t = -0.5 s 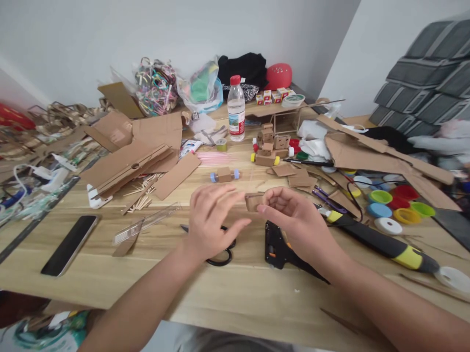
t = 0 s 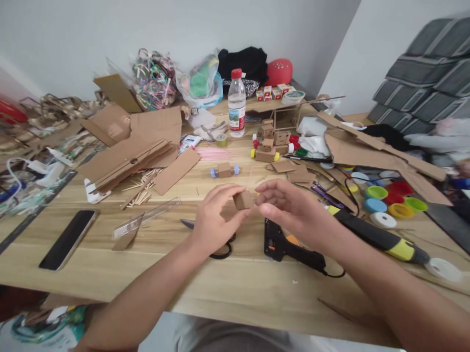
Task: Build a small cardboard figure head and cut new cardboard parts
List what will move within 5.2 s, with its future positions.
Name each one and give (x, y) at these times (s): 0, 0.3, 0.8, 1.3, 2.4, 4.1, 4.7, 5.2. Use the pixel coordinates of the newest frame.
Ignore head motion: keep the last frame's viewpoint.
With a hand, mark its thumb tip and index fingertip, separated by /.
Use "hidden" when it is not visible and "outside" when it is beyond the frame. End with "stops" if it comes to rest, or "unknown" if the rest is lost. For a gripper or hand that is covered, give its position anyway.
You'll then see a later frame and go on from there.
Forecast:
small cardboard box: (243, 200) (241, 191) (241, 199) (247, 204) (249, 208) (233, 196) (241, 203) (240, 206)
black hot glue gun: (283, 244) (279, 242) (300, 239) (314, 226) (314, 226) (277, 239) (253, 244) (253, 244)
left hand: (248, 204)/(247, 190) (242, 201)/(238, 183) (240, 205)/(240, 191) (250, 215)/(250, 194) (252, 219)/(255, 198) (225, 189)/(229, 182) (230, 195)/(234, 193) (233, 193)/(237, 196)
right hand: (252, 206)/(256, 199) (295, 247)/(278, 233) (301, 250)/(284, 225) (300, 238)/(282, 235) (299, 235)/(276, 232) (273, 229)/(295, 247) (252, 208)/(244, 211) (255, 213)/(240, 218)

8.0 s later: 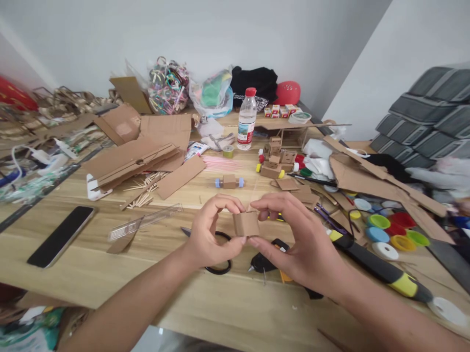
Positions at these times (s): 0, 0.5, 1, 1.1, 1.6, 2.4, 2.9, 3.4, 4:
small cardboard box: (246, 224) (251, 228) (252, 227) (252, 226) (249, 214) (252, 217) (244, 206) (240, 205) (205, 177)
left hand: (246, 234)/(239, 216) (249, 239)/(241, 211) (248, 238)/(241, 210) (248, 237)/(242, 209) (248, 225)/(234, 199) (247, 228)/(237, 197) (240, 213)/(229, 192) (237, 202)/(234, 199) (199, 179)/(200, 180)
right hand: (250, 229)/(249, 209) (257, 232)/(258, 220) (257, 232)/(260, 221) (256, 232)/(258, 220) (251, 223)/(256, 212) (253, 224)/(259, 216) (254, 216)/(260, 203) (252, 206)/(258, 218) (340, 147)/(359, 187)

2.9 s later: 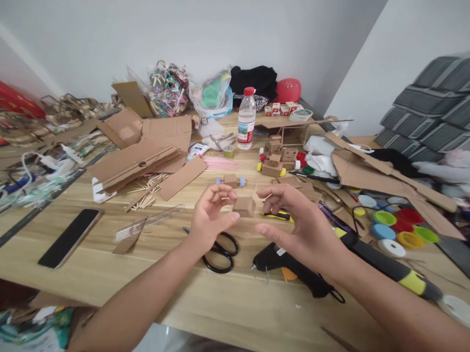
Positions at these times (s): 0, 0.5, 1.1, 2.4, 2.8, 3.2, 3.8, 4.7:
small cardboard box: (245, 205) (240, 204) (206, 177) (211, 181) (224, 189) (237, 204) (245, 210) (249, 210)
left hand: (240, 212)/(229, 192) (237, 201)/(234, 198) (200, 179)/(201, 180) (205, 180)/(209, 182) (217, 185)/(216, 194) (234, 197)/(238, 202) (241, 209)/(244, 206) (248, 216)/(242, 207)
right hand: (254, 215)/(259, 202) (251, 205)/(259, 217) (336, 144)/(359, 183) (314, 156)/(324, 176) (286, 187)/(292, 195) (259, 203)/(251, 197) (272, 198)/(261, 205) (251, 212)/(244, 211)

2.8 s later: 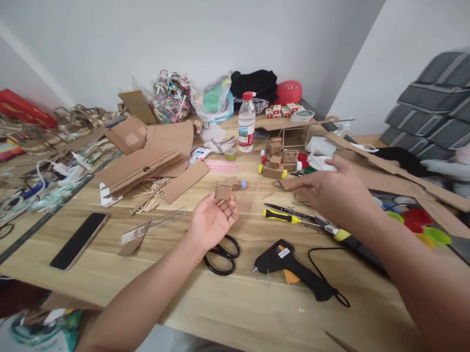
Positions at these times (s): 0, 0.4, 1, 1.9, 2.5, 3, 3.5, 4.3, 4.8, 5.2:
small cardboard box: (224, 192) (237, 206) (245, 212) (249, 212) (251, 214) (251, 211) (251, 211) (243, 204) (243, 206) (246, 211)
black hot glue gun: (287, 261) (287, 261) (287, 261) (287, 261) (287, 261) (287, 261) (287, 261) (287, 261) (287, 261) (334, 272)
left hand: (217, 188)/(217, 197) (234, 199)/(238, 204) (241, 211)/(244, 208) (248, 218)/(242, 210) (251, 222)/(246, 212) (248, 218)/(243, 209) (258, 220)/(245, 209) (244, 211)/(237, 202) (240, 212)/(238, 205) (243, 216)/(240, 208)
right hand: (287, 189)/(293, 196) (258, 204)/(250, 199) (271, 199)/(261, 207) (251, 214)/(244, 213) (252, 215)/(246, 215) (254, 214)/(246, 213) (263, 215)/(247, 219) (279, 236)/(291, 248) (302, 271)/(292, 273) (291, 277)/(280, 267)

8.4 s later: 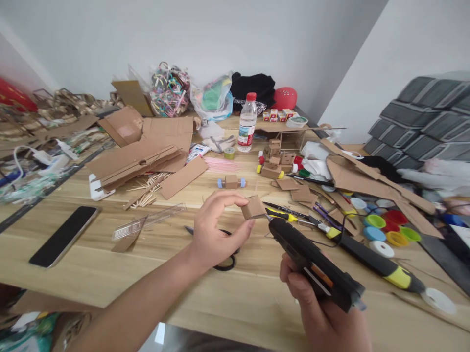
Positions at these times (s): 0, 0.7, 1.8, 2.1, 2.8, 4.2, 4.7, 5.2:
black hot glue gun: (316, 264) (312, 264) (301, 266) (300, 264) (310, 264) (315, 267) (295, 264) (297, 263)
right hand: (291, 264)/(280, 273) (286, 264)/(278, 273) (280, 267)/(272, 275) (277, 265)/(271, 270) (284, 265)/(276, 273) (288, 266)/(277, 273) (274, 265)/(268, 275) (275, 265)/(269, 272)

